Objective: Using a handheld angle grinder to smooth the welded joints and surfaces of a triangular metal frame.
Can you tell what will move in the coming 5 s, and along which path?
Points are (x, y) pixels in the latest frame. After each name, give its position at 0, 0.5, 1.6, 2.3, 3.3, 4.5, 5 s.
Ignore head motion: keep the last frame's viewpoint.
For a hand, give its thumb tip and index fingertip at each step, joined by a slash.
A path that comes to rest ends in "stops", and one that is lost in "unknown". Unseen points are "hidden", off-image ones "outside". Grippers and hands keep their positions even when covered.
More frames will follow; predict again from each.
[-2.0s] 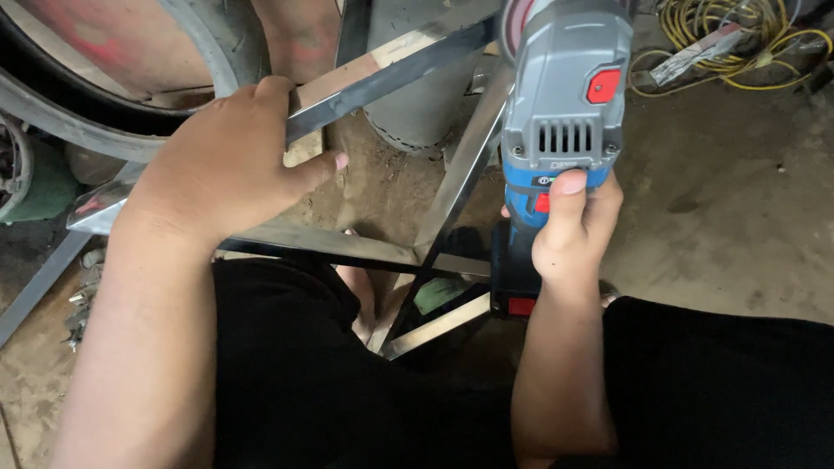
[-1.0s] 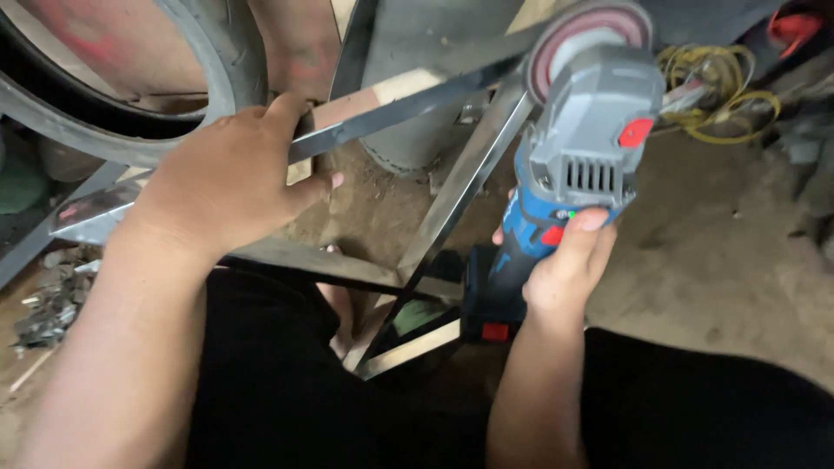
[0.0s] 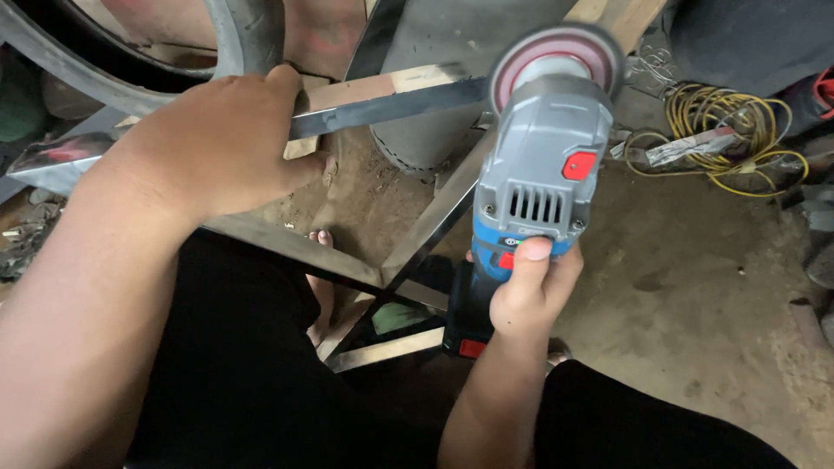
blue and gray cordless angle grinder: (534, 202) (524, 196) (508, 197) (469, 204) (542, 198) (411, 215) (495, 202)
left hand: (316, 156)/(269, 119) (316, 163)/(280, 120) (327, 167)/(291, 111) (337, 169)/(297, 109) (339, 167)/(298, 114) (337, 163)/(303, 108) (344, 166)/(313, 83)
right hand: (540, 240)/(519, 208) (531, 235)/(512, 200) (518, 238)/(499, 203) (476, 247)/(470, 212) (551, 240)/(527, 205) (412, 258)/(424, 209) (500, 239)/(482, 211)

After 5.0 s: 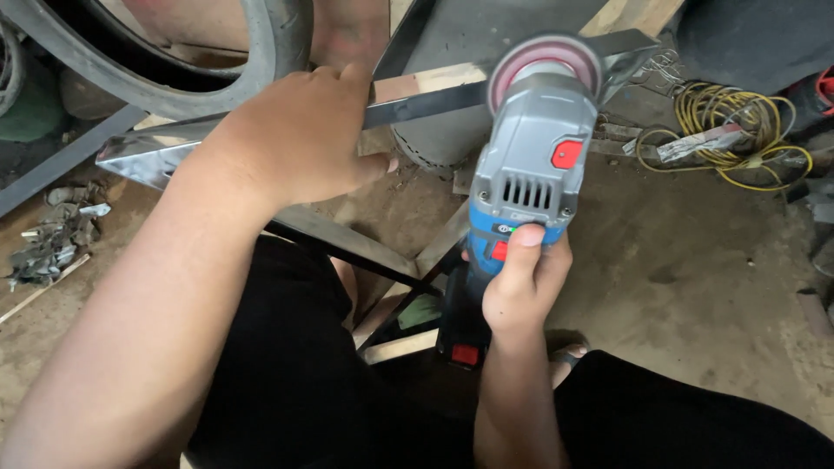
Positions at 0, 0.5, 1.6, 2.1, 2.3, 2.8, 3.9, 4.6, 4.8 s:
blue and gray cordless angle grinder: (526, 195) (475, 200) (522, 194) (468, 202) (499, 196) (571, 187) (514, 193) (499, 197) (546, 193)
left hand: (374, 161)/(345, 81) (380, 161)/(347, 92) (383, 159)/(349, 84) (377, 167)/(346, 98) (381, 161)/(347, 88) (375, 164)/(353, 69) (380, 166)/(350, 98) (365, 123)/(346, 97) (358, 128)/(345, 109)
right hand: (533, 230)/(511, 204) (480, 241)/(478, 202) (525, 230)/(511, 203) (478, 240)/(470, 201) (505, 239)/(493, 207) (583, 225)/(559, 191) (519, 231)/(508, 198) (513, 243)/(486, 215) (561, 233)/(531, 194)

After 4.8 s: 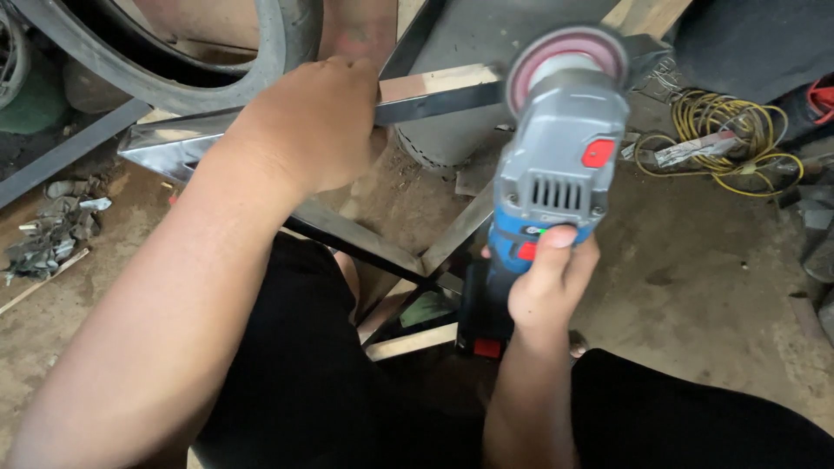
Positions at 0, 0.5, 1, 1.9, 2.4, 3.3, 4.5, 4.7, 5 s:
blue and gray cordless angle grinder: (551, 193) (591, 189) (622, 192) (653, 203) (634, 199) (573, 189) (587, 191) (583, 192) (567, 192)
left hand: (366, 126)/(353, 107) (361, 138)/(352, 112) (366, 140)/(343, 110) (356, 142)/(334, 111) (358, 138)/(328, 111) (372, 145)/(335, 123) (371, 147)/(342, 118) stops
right hand: (566, 232)/(536, 194) (605, 227)/(572, 196) (642, 226)/(607, 192) (679, 240)/(632, 198) (660, 235)/(612, 198) (583, 219)/(559, 194) (597, 223)/(573, 199) (592, 224)/(569, 197) (575, 229)/(557, 199)

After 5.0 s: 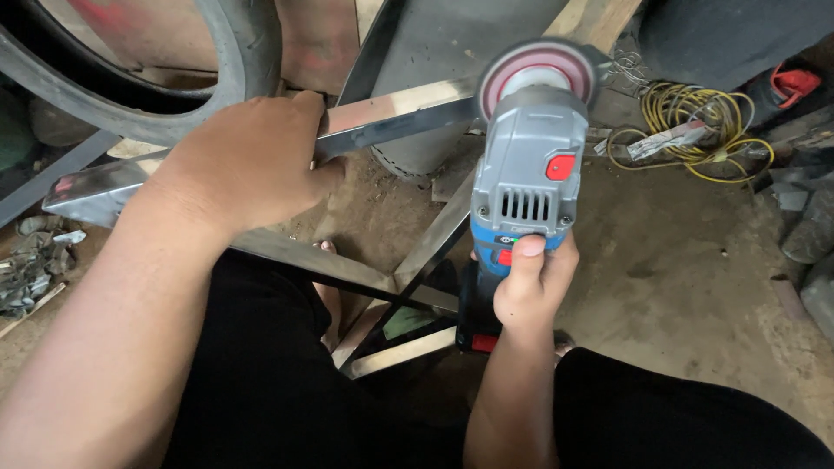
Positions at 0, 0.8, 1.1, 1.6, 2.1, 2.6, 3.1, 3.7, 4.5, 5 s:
blue and gray cordless angle grinder: (524, 202) (544, 202) (527, 203) (489, 205) (454, 212) (420, 218) (463, 213) (548, 198) (551, 197) (531, 198)
left hand: (327, 169)/(299, 143) (331, 168)/(301, 141) (333, 165)/(302, 138) (331, 167)/(305, 134) (328, 168)/(306, 132) (331, 168)/(305, 128) (334, 163)/(305, 132) (336, 158)/(310, 129) stops
right hand: (532, 239)/(518, 208) (552, 238)/(531, 207) (533, 240)/(516, 213) (496, 245)/(489, 214) (461, 251)/(457, 216) (424, 261)/(427, 220) (474, 257)/(461, 224) (557, 236)/(534, 203) (560, 237)/(536, 200) (540, 239)/(517, 209)

